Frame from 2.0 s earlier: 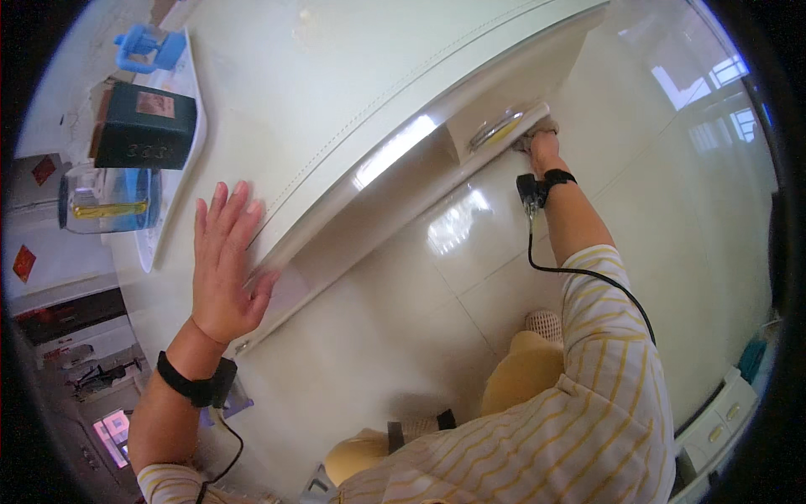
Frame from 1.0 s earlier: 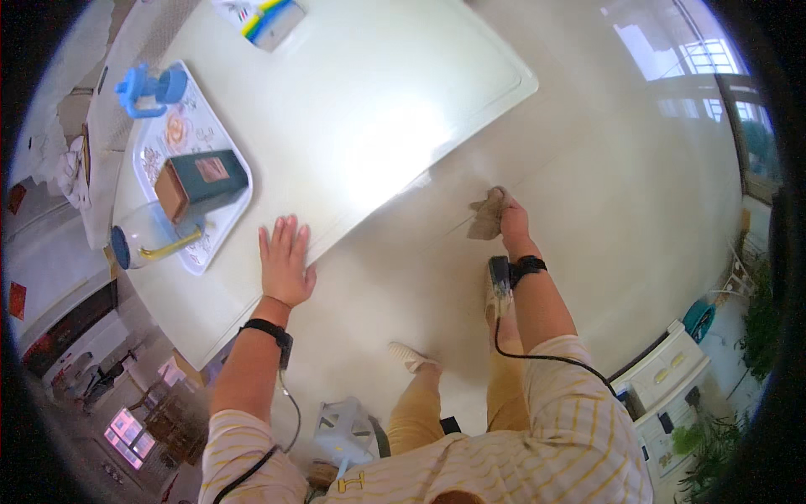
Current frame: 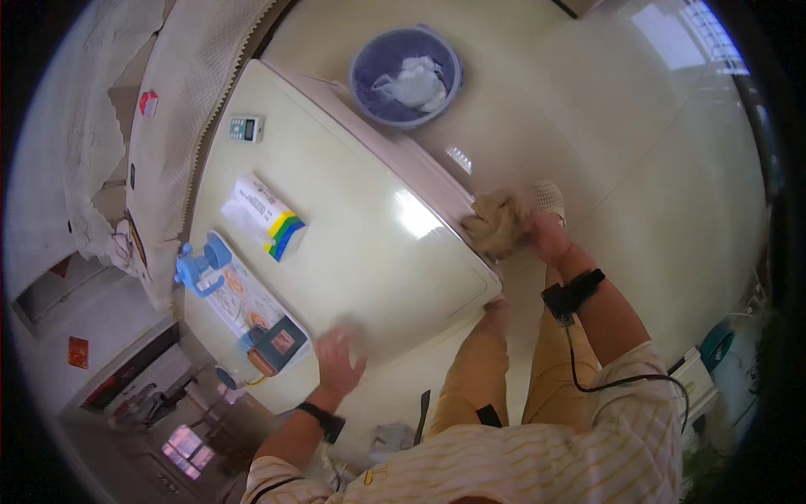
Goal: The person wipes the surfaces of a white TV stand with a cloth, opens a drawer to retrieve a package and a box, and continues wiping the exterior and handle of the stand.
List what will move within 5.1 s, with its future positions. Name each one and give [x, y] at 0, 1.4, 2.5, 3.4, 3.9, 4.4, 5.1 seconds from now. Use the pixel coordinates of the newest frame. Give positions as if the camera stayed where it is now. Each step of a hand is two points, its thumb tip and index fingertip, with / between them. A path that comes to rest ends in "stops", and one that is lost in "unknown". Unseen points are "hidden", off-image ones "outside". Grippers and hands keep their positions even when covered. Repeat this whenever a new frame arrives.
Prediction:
brown cleaning cloth: [495, 226] [275, 70] [295, 74] [492, 256] [490, 239] [413, 170] [354, 97]
left hand: [364, 359]/[351, 335] [305, 95]/[276, 86] [298, 104]/[271, 91] [301, 95]/[274, 85] [297, 91]/[278, 79] [313, 100]/[276, 87] [324, 100]/[278, 82]
right hand: [510, 238]/[500, 227] [284, 82]/[271, 76] [302, 75]/[298, 75] [502, 273]/[497, 271] [485, 247]/[482, 240] [420, 167]/[420, 167] [360, 103]/[357, 99]

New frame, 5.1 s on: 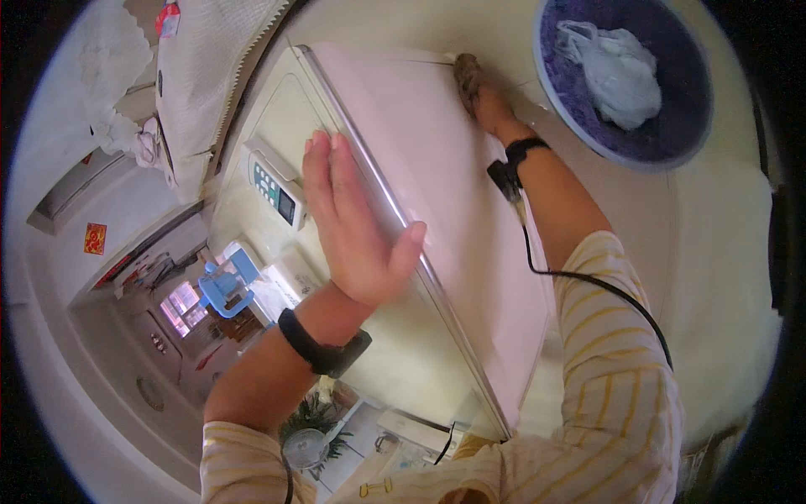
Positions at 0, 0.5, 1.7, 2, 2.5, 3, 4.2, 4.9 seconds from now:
brown cleaning cloth: [467, 82] [533, 255] [504, 303] [521, 341] [525, 375] [421, 107] [474, 99] [537, 313]
left hand: [421, 221]/[336, 140] [391, 216]/[323, 141] [389, 197]/[333, 135] [404, 197]/[343, 135] [395, 186]/[339, 128] [400, 193]/[345, 132] [403, 212]/[340, 138] [370, 200]/[322, 137]
right hand: [473, 98]/[470, 84] [531, 261]/[534, 243] [506, 331]/[505, 300] [518, 359]/[522, 356] [520, 388]/[521, 366] [451, 164]/[443, 132] [476, 122]/[475, 108] [539, 318]/[537, 313]

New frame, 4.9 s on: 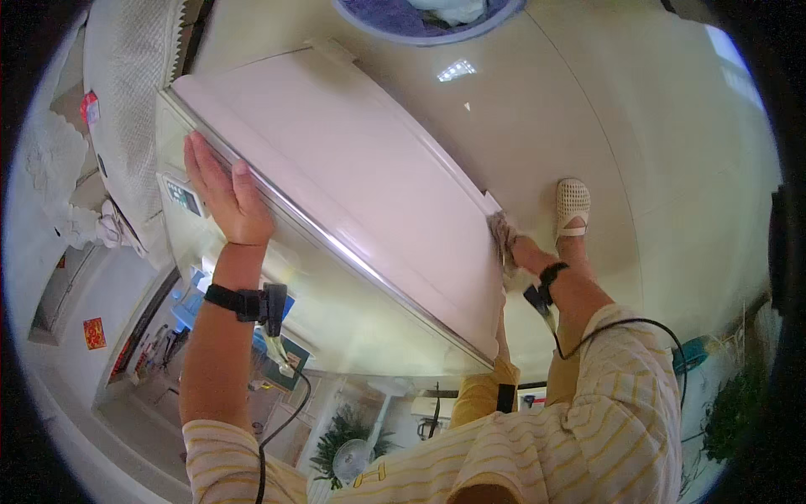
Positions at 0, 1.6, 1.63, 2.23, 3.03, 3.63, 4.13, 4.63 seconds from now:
brown cleaning cloth: [502, 241] [508, 216] [507, 216] [492, 206] [477, 40] [323, 34] [381, 66] [371, 66]
left hand: [238, 162]/[197, 133] [218, 158]/[180, 130] [216, 162]/[178, 135] [235, 162]/[194, 133] [296, 134]/[239, 99] [309, 195]/[249, 167] [313, 188]/[247, 148] [310, 198]/[239, 158]
right hand: [506, 244]/[504, 241] [515, 222]/[518, 223] [516, 223]/[519, 225] [502, 201]/[498, 204] [486, 56]/[488, 32] [322, 27]/[323, 31] [366, 58]/[372, 54] [356, 69]/[362, 70]

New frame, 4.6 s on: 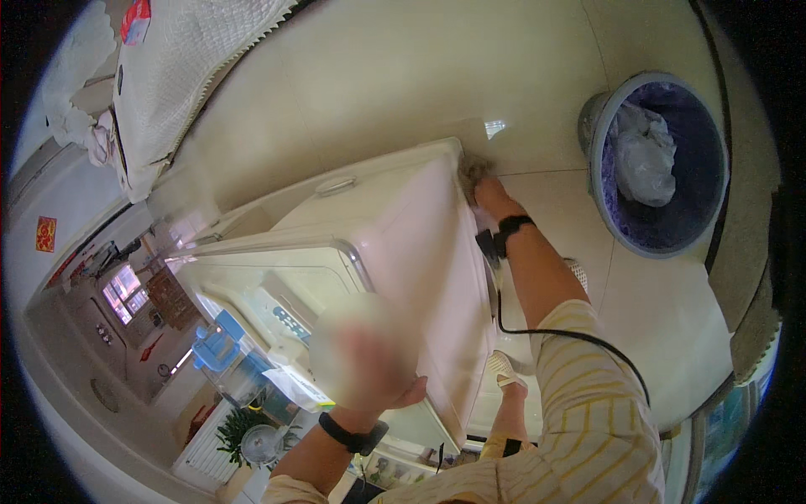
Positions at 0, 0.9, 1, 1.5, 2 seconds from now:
brown cleaning cloth: [474, 175] [434, 142] [449, 134] [448, 120] [475, 184]
left hand: [430, 378]/[389, 335] [436, 376]/[406, 339] [439, 374]/[404, 338] [438, 376]/[400, 337] [427, 370]/[385, 332]
right hand: [462, 173]/[461, 167] [443, 148]/[445, 140] [458, 141]/[454, 128] [466, 128]/[466, 136] [471, 210]/[470, 188]

